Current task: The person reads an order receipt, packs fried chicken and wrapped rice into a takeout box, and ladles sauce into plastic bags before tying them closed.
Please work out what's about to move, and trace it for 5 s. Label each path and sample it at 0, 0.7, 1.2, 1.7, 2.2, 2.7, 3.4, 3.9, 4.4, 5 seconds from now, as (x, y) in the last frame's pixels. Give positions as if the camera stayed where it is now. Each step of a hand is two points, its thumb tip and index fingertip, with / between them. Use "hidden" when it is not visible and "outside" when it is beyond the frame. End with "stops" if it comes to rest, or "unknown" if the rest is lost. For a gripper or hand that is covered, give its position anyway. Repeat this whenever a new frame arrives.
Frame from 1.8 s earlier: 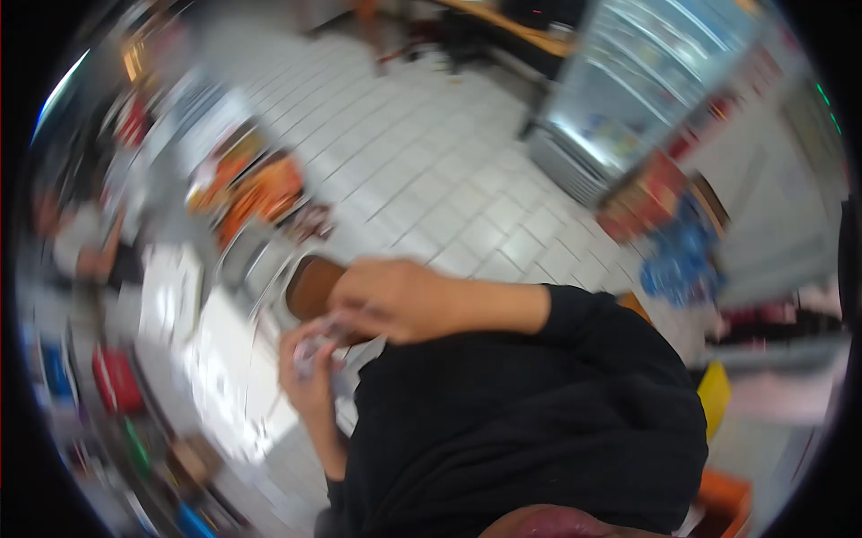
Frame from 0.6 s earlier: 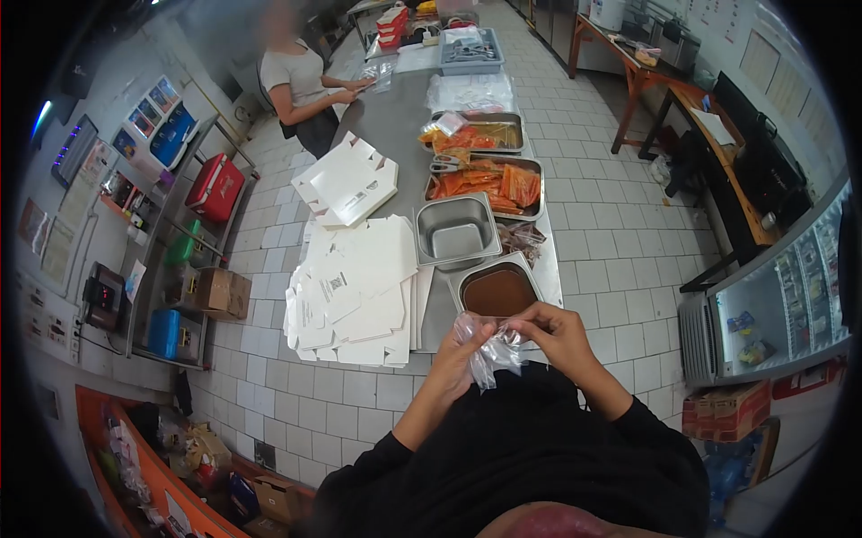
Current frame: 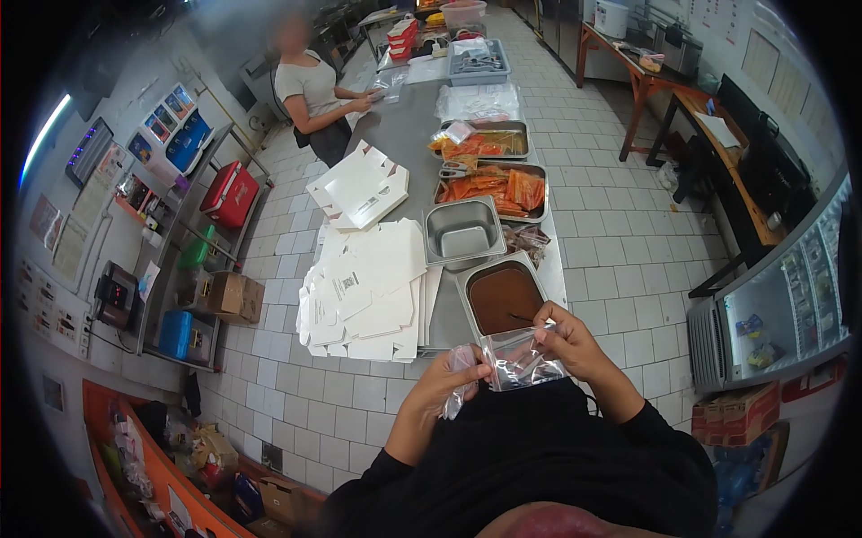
bunch of clear plastic bags: (459, 377) (481, 384) (487, 352) (499, 357) (468, 383) (447, 370) (474, 324) (473, 321) (478, 340) (492, 348)
black long-handled ladle: (523, 319) (523, 319) (523, 319) (523, 319) (523, 319) (532, 317) (539, 303) (539, 304) hidden hidden
small clear zip bag: (520, 359) (498, 340) (519, 323) (522, 336) (494, 370) (465, 357) (494, 315) (491, 303) (507, 316) (507, 318)
left hand: (490, 362)/(489, 361) (501, 363)/(498, 358) (510, 347)/(505, 336) (514, 354)/(515, 333) (499, 387)/(495, 352) (475, 367)/(463, 341) (500, 321)/(486, 304) (501, 315)/(490, 297) (509, 331)/(500, 299) (507, 335)/(494, 300)
right hand: (533, 331)/(538, 329) (516, 358)/(510, 357) (550, 326)/(545, 313) (541, 350)/(544, 345) (546, 341)/(559, 311) (575, 294)/(563, 306) (591, 299)/(578, 302) (573, 307)/(560, 304) (532, 308)/(519, 312) (531, 317)/(535, 306)

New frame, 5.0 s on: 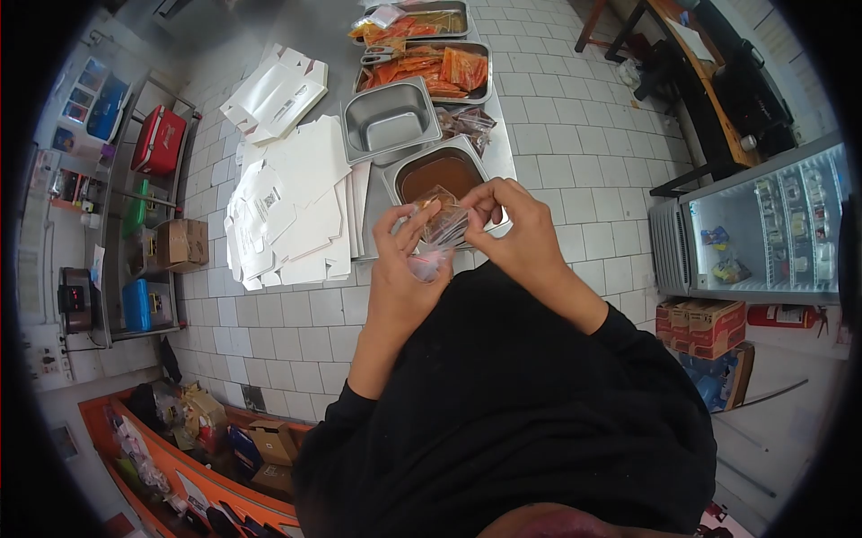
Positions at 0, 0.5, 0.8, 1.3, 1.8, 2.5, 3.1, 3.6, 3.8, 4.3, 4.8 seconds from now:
bunch of clear plastic bags: (424, 266) (382, 273) (395, 280) (411, 258) (388, 227) hidden hidden hidden (388, 534) (371, 334) (350, 289)
small clear zip bag: (443, 222) (439, 263) (448, 264) (445, 242) (470, 108) (556, 172) hidden hidden hidden hidden hidden
left hand: (443, 247)/(420, 203) (416, 252)/(406, 253) (426, 267)/(417, 256) (428, 253)/(432, 227) (407, 209)/(395, 212) (120, 367)/(109, 325) outside outside outside (405, 333)/(376, 325) (373, 292)/(361, 276)
right hand: (473, 221)/(477, 206) (465, 261)/(479, 259) (463, 261)/(473, 255) (453, 238)/(454, 225) (483, 93)/(489, 86) unknown

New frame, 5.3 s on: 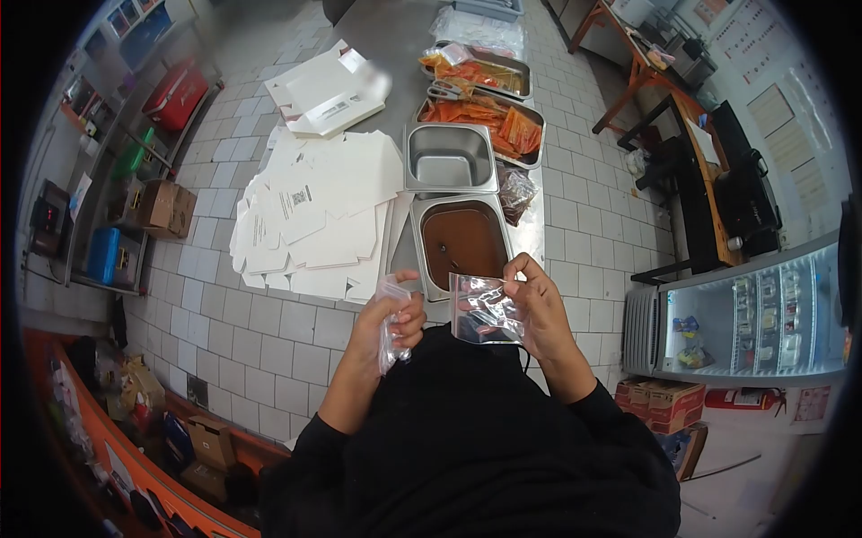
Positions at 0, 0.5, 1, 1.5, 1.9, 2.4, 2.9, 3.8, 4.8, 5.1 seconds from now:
bunch of clear plastic bags: (391, 320) (428, 294) (412, 299) (389, 320) (415, 312) (432, 350) (421, 347) (418, 274) (436, 269) (433, 280)
black long-handled ladle: (453, 265) (453, 265) (453, 265) (453, 265) (453, 265) (453, 265) (483, 263) (519, 239) (484, 261) (484, 261)
small clear zip bag: (485, 308) (448, 266) (427, 273) (444, 291) (440, 288) (448, 337) (458, 342) (446, 260) (473, 250) (481, 260)
left hand: (403, 286)/(413, 281) (467, 306)/(451, 304) (449, 306)/(427, 298) (420, 307)/(420, 302) (430, 300)/(426, 291) (448, 356)/(446, 317) (449, 367)/(459, 320) (449, 279)/(435, 251) (468, 270)/(455, 238) (472, 284)/(461, 243)
right hand: (509, 283)/(508, 282) (478, 297)/(489, 279) (452, 296)/(445, 291) (474, 274)/(465, 272) (457, 291)/(476, 268) (458, 355)/(463, 340) (489, 301)/(493, 278) (574, 240)/(557, 248) (516, 264)/(504, 255) (503, 258)/(490, 260)

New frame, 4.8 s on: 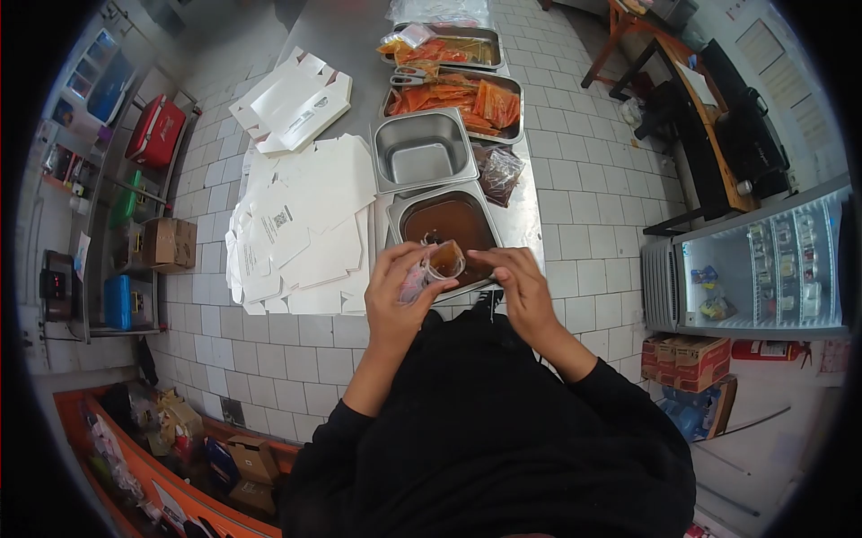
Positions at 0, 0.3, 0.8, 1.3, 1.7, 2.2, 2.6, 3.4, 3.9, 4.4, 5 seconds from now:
bunch of clear plastic bags: (412, 284) (405, 301) (419, 302) (416, 320) (468, 314) (457, 273) (451, 287) (406, 323) (409, 341) (427, 322) (419, 345)
small clear zip bag: (444, 261) (449, 275) (458, 285) (481, 320) (519, 298) (515, 172) (525, 185) hidden hidden hidden hidden
small clear zip bag: hidden hidden hidden hidden hidden hidden (482, 295) (422, 292) (439, 301) (449, 288) (454, 339)
left hand: (447, 279)/(427, 247) (448, 298)/(429, 256) (436, 299)/(422, 260) (451, 312)/(451, 308) (492, 303)/(490, 290) (461, 241)/(461, 231) (467, 261)/(454, 251) (447, 322)/(431, 321) (423, 309)/(429, 307) (437, 306)/(437, 285) (455, 361)/(452, 315)
right hand: (496, 265)/(484, 255) (479, 264)/(466, 267) (482, 288)/(489, 281) (505, 317)/(511, 311) (516, 300)/(518, 290) (521, 178)/(528, 160) (490, 273)/(493, 264) (449, 320)/(453, 302) (469, 295)/(460, 294) (470, 288)/(490, 264) (478, 347)/(483, 313)

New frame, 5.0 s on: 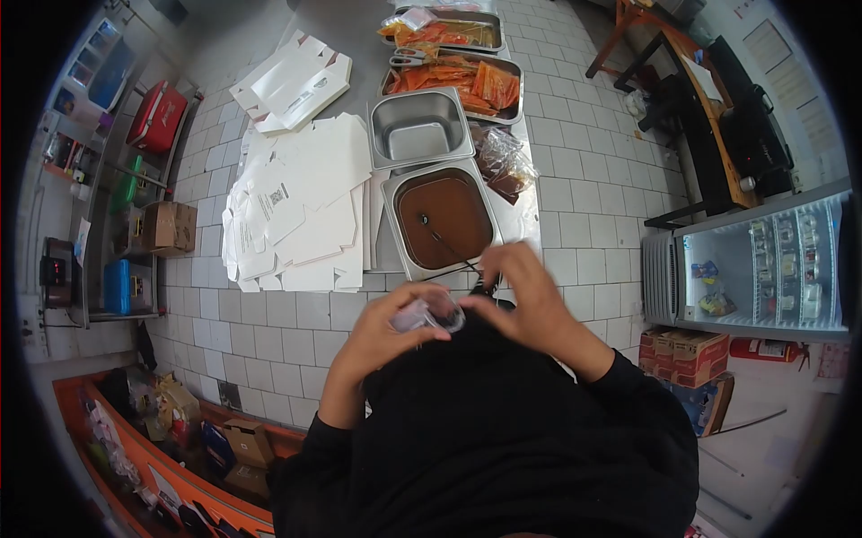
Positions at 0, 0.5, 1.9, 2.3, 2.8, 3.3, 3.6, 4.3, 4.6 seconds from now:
bunch of clear plastic bags: (407, 319) (371, 292) (394, 238) (395, 253) (404, 265) (403, 277) (425, 286) (448, 258) (453, 255)
black long-handled ladle: (454, 252) (474, 246) (490, 219) (473, 222) (452, 225) (432, 229) stops
small clear zip bag: (443, 313) (398, 282) (423, 219) (434, 231) (445, 248) (464, 282) (479, 280) (499, 245) (492, 247)
left hand: (444, 335)/(442, 289) (407, 303)/(397, 269) (429, 237)/(413, 212) (440, 258)/(424, 221) (424, 262)/(416, 216) (444, 272)/(440, 271) (464, 278)/(455, 267) (481, 248)/(477, 240) (483, 253)/(477, 238)
right hand: (468, 322)/(473, 286) (516, 234)/(504, 241) (552, 224)/(533, 225) (470, 227)/(453, 233) (471, 252)/(476, 243) (494, 284)/(500, 276) (496, 282)/(502, 272) (511, 249)/(511, 239) (515, 242)/(515, 234)

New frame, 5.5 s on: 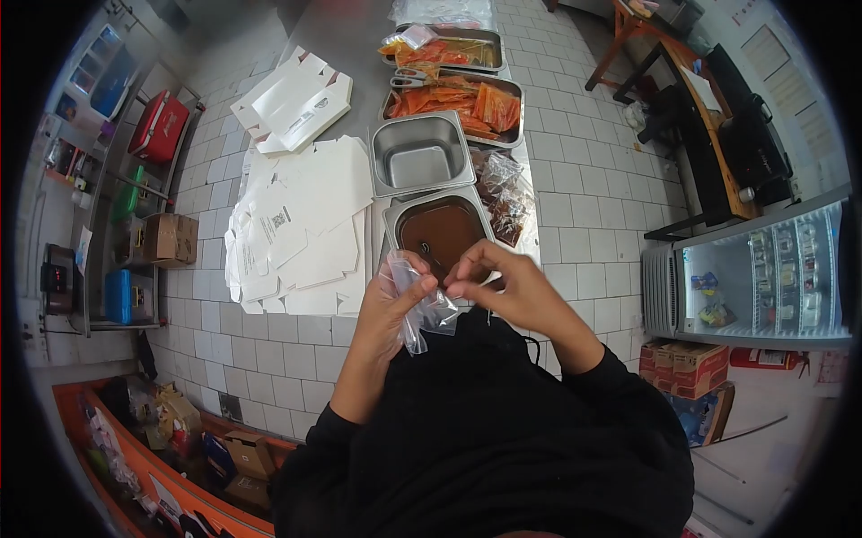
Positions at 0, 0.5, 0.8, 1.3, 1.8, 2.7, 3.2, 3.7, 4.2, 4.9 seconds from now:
bunch of clear plastic bags: (415, 303) (388, 306) (385, 291) (386, 326) (384, 323) (378, 334) (368, 319) (397, 280) (394, 272) (387, 300)
black long-handled ladle: (432, 260) (432, 260) (432, 260) (432, 260) (432, 260) (454, 281) (477, 272) (490, 258) (492, 264) hidden
small clear zip bag: (443, 309) (447, 279) (431, 269) (414, 287) (416, 295) (405, 321) (391, 306) (421, 266) (420, 256) (441, 283)
left hand: (434, 279)/(419, 266) (425, 300)/(422, 284) (428, 297)/(411, 291) (411, 303)/(411, 302) (404, 315)/(395, 306) (413, 342)/(401, 301) (400, 323)/(383, 295) (431, 282)/(409, 259) (429, 272)/(409, 249) (427, 296)/(425, 267)
right hand: (456, 285)/(458, 275) (477, 274)/(482, 264) (457, 259)/(473, 236) (438, 298)/(427, 300) (427, 319)/(444, 288) (473, 315)/(479, 275) (530, 255)/(516, 263) (557, 255)/(540, 257) (541, 285)/(533, 278) (464, 281)/(458, 280)

